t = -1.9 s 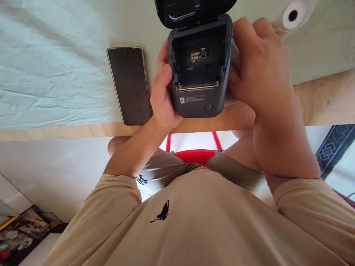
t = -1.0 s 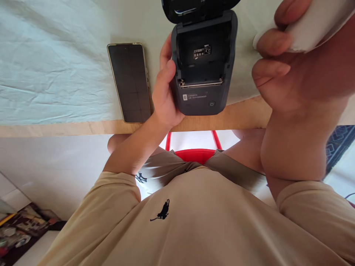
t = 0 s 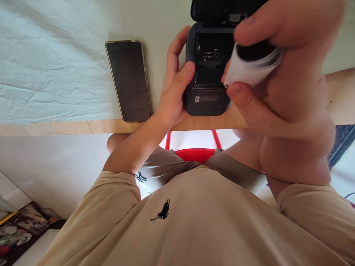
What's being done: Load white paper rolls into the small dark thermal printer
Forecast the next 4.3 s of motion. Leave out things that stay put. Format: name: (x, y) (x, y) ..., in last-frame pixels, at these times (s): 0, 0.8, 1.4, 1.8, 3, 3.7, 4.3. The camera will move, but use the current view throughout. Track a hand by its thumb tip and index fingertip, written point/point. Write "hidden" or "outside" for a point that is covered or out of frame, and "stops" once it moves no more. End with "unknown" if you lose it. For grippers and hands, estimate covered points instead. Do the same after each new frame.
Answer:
white paper roll with wide black core: (247, 56) (212, 73) (297, 26) (243, 49) (214, 63) (212, 66) (217, 72)
left hand: (190, 52)/(193, 31) (188, 49)/(204, 30) (177, 46)/(178, 35) (196, 53)/(203, 31) (190, 59)/(200, 26) (207, 79)/(195, 37) (206, 83)/(221, 91)

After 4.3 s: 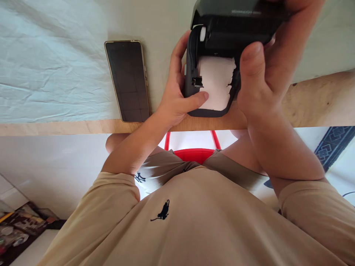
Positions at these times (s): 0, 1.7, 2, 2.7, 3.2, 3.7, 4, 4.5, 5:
small dark thermal printer: (214, 69) (212, 70) (211, 69) (207, 72) (216, 72) (210, 71) (208, 69) stops
white paper roll with wide black core: (216, 74) (210, 101) (206, 102) (210, 68) (218, 74) (322, 12) (302, 14) (245, 44) (247, 42)
left hand: (205, 85)/(221, 92) (174, 54)/(207, 51) (174, 53)/(202, 52) (189, 58)/(200, 48) (182, 74)/(183, 59) (189, 58)/(197, 48) (184, 57)/(195, 50) (177, 58)/(192, 49) (179, 58)/(194, 48)
right hand: (258, 47)/outside (236, 70)/(228, 13) (219, 92)/(230, 6) (223, 48)/(222, 43) (218, 70)/(222, 46) outside (276, 16)/outside (231, 67)/(243, 24) (261, 40)/outside

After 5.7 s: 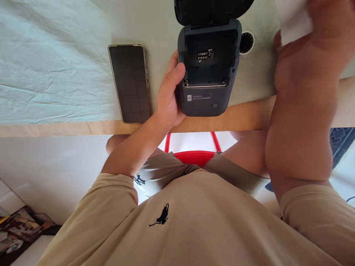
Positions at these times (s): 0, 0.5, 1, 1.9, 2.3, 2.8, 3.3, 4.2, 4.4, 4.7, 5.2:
small dark thermal printer: (208, 69) (208, 68) (208, 73) (208, 73) (210, 72) (214, 69) (211, 71) (212, 74) (212, 74) (213, 74) (215, 73)
white paper roll with narrow core: (303, 15) (311, 11) (239, 53) (217, 69) (214, 69) (220, 64) (235, 36) (215, 57) (213, 58) (217, 63) (231, 53)
left hand: (182, 61)/(195, 50) (184, 57)/(204, 42) (189, 57)/(195, 30) (184, 62)/(202, 44) (185, 60)/(196, 41) (192, 54)/(203, 39) (194, 57)/(200, 41) (181, 59)/(200, 35) (181, 72)/(216, 46) (183, 62)/(203, 32) (193, 72)/(204, 36)

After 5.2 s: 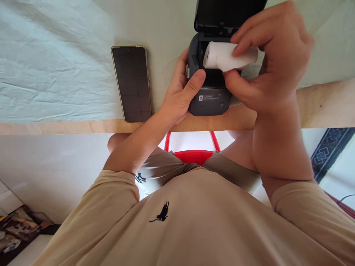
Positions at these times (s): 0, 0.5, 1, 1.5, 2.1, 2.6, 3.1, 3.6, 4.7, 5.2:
white paper roll with narrow core: (229, 57) (221, 65) (211, 74) (212, 77) (215, 95) (210, 112) (209, 109) (211, 109) (209, 110) (208, 90)
left hand: (193, 73)/(204, 40) (192, 72)/(198, 37) (201, 65)/(200, 52) (208, 75)/(200, 53) (209, 90)/(194, 36) (206, 81)/(206, 42) (202, 94)/(198, 48) unknown
right hand: (233, 71)/(235, 55) (229, 75)/(226, 69) (215, 101)/(216, 92) (218, 94)/(232, 48) (238, 83)/(240, 41) (224, 94)/(230, 46) (220, 90)/(227, 43) (223, 91)/(229, 47) (230, 107)/(237, 32) unknown

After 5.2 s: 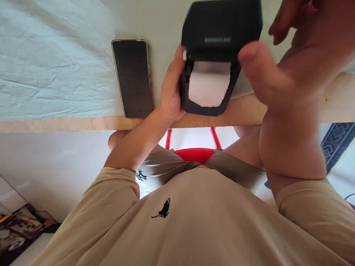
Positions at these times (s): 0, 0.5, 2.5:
small dark thermal printer: (214, 65) (212, 69) (201, 61)
white paper roll with narrow core: (209, 82) (209, 69) (279, 0)
left hand: (180, 50)/(206, 44) (183, 57)/(198, 39) (167, 55)/(181, 33)

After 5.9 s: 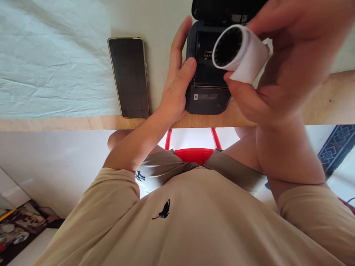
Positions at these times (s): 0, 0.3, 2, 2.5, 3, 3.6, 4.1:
white paper roll with wide black core: (241, 53) (222, 57) (215, 69) (211, 88) (210, 98) (210, 94) (211, 94)
left hand: (189, 61)/(197, 11) (189, 66)/(197, 23) (215, 64)/(192, 13) (204, 90)/(186, 20) (199, 68)/(181, 7) (196, 65)/(195, 7) (197, 61)/(196, 21)
right hand: (253, 67)/(238, 55) (234, 68)/(226, 51) (267, 27)/outside (227, 73)/(228, 34) (226, 78)/(231, 34) (229, 68)/(228, 30) (230, 70)/(237, 14)

